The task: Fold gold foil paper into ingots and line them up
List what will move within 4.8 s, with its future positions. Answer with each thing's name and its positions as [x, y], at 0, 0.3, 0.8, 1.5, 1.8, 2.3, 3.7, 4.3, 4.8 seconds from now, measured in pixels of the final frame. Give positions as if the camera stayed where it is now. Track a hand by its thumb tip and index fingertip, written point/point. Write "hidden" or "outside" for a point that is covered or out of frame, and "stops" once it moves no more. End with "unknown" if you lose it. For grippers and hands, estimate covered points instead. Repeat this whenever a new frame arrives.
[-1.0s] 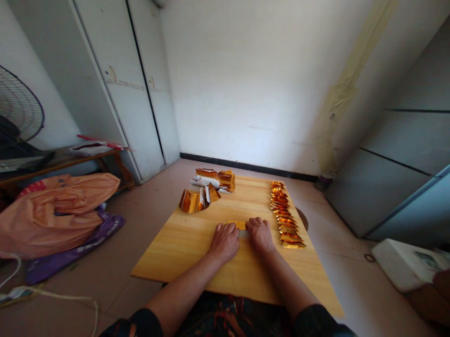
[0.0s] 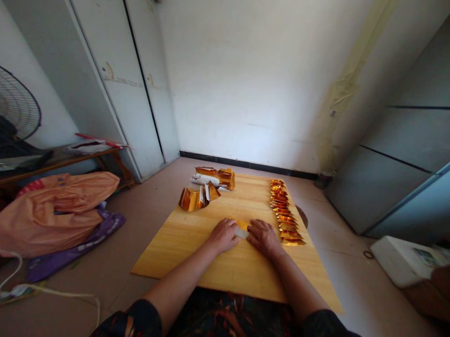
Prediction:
gold foil paper sheet: [242, 229] [242, 228] [243, 226] [240, 224] [240, 224] [239, 223] [240, 224] [239, 224] [236, 221]
left hand: [239, 238]/[240, 231] [239, 233]/[240, 233] [241, 235]/[240, 231] [238, 233]/[240, 232] [238, 233]/[240, 233] [236, 235]/[240, 236] [236, 237]/[240, 237] [240, 234]/[239, 236] [231, 228]/[236, 229]
right hand: [249, 237]/[246, 229] [249, 233]/[247, 229] [249, 232]/[248, 228] [247, 232]/[245, 233] [247, 228]/[247, 231] [244, 229]/[246, 230] [249, 230]/[246, 229] [251, 227]/[244, 228] [244, 233]/[238, 232]

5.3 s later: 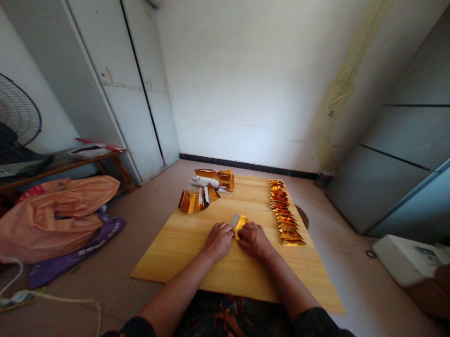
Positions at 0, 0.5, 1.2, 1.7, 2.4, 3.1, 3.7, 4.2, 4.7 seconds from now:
right hand: [240, 240]/[239, 239] [238, 234]/[240, 238] [238, 239]/[236, 239] [237, 233]/[237, 236] [239, 232]/[238, 235] [239, 230]/[241, 232] [239, 230]/[241, 232] [244, 228]/[241, 231] [244, 229]/[240, 228]

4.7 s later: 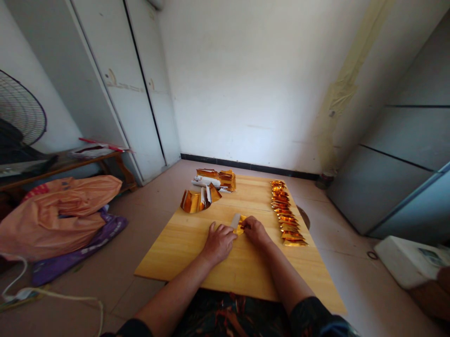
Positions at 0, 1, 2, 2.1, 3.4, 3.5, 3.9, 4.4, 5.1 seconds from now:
left hand: [230, 239]/[238, 239] [229, 229]/[229, 232] [229, 233]/[231, 236] [231, 236]/[231, 236] [230, 239]/[235, 239] [230, 240]/[234, 240] [229, 241]/[236, 238] [230, 242]/[239, 236] [231, 243]/[240, 236]
right hand: [246, 229]/[242, 228] [238, 240]/[237, 241] [237, 238]/[239, 242] [239, 237]/[239, 240] [244, 232]/[246, 235] [244, 232]/[246, 234] [243, 232]/[246, 234] [246, 232]/[246, 233] [247, 232]/[245, 231]

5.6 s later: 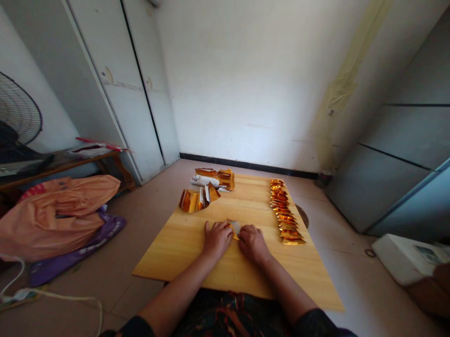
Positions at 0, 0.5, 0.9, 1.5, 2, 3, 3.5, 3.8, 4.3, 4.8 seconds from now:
left hand: [232, 234]/[233, 234] [227, 233]/[230, 233] [228, 233]/[229, 237] [223, 242]/[230, 244] [223, 243]/[226, 246] [224, 246]/[230, 246] stops
right hand: [241, 240]/[238, 241] [238, 247]/[236, 245] [235, 243]/[234, 244] [234, 241]/[233, 244] [235, 237]/[234, 240] [237, 236]/[235, 237] [243, 238]/[236, 226] [238, 237]/[234, 233] [239, 237]/[234, 225] [236, 236]/[233, 231]

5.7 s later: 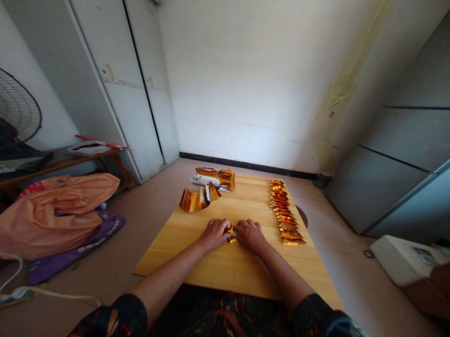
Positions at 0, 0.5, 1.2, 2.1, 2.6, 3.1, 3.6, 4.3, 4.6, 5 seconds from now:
left hand: [228, 233]/[230, 231] [228, 235]/[230, 236] [232, 234]/[232, 234] [231, 230]/[231, 231] [228, 230]/[230, 232] [224, 227]/[225, 218] [224, 225]/[227, 226] [226, 230]/[230, 232] [227, 235]/[230, 232] [228, 234]/[230, 232]
right hand: [236, 234]/[232, 228] [236, 234]/[232, 229] [238, 234]/[237, 227] [238, 242]/[240, 245] [238, 239]/[236, 239] [234, 243]/[233, 244] [235, 243]/[233, 243] [245, 237]/[245, 241] [242, 236]/[242, 238] [240, 238]/[241, 238]

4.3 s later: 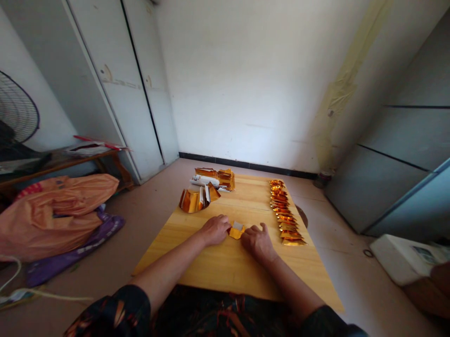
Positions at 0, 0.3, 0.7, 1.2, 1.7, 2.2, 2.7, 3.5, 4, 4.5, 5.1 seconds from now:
left hand: [226, 231]/[230, 233] [227, 236]/[230, 233] [228, 235]/[230, 232] [229, 228]/[228, 231] [228, 227]/[228, 232] [227, 224]/[230, 227] [228, 223]/[228, 225] [228, 222]/[227, 225] [226, 221]/[226, 221] [230, 223]/[237, 224] [231, 223]/[236, 223]
right hand: [245, 237]/[245, 241] [242, 237]/[242, 239] [240, 238]/[241, 239] [244, 231]/[243, 233] [245, 228]/[244, 230] [248, 226]/[245, 227] [246, 224]/[247, 226] [246, 225]/[248, 226] [248, 224]/[248, 225] [249, 223]/[247, 225] [243, 223]/[240, 223]

